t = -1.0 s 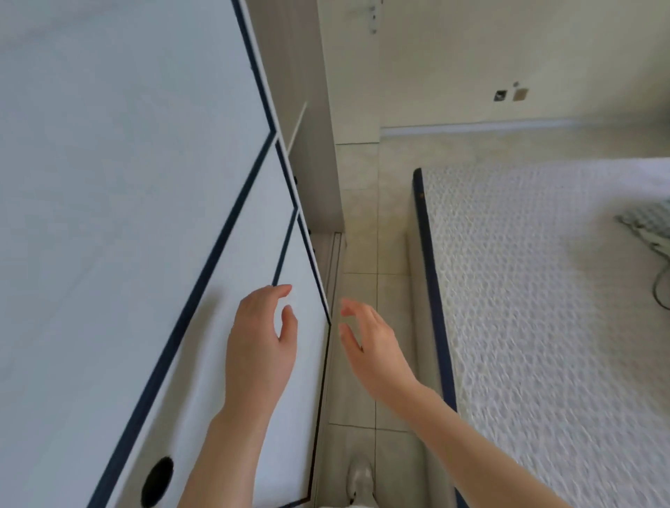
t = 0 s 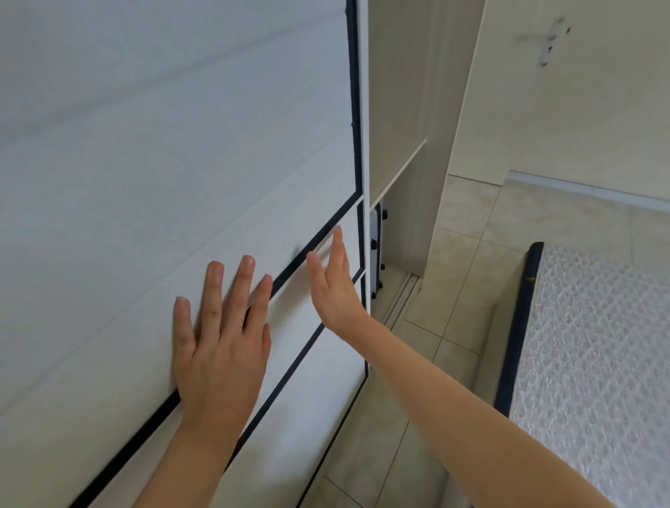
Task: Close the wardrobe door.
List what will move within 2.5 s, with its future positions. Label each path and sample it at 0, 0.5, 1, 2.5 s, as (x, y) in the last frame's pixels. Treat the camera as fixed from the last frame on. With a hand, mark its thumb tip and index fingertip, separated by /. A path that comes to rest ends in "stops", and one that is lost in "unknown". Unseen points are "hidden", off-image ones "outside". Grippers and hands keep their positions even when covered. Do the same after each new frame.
white sliding wardrobe door with black trim: (194, 241) (237, 207) (301, 154) (408, 75)
left hand: (258, 314)/(259, 268) (284, 273)/(298, 233) (337, 217)/(347, 182) (431, 119)/(435, 93)
right hand: (309, 251)/(337, 225) (328, 225)/(353, 202) (366, 176)/(384, 162) (446, 91)/(452, 81)

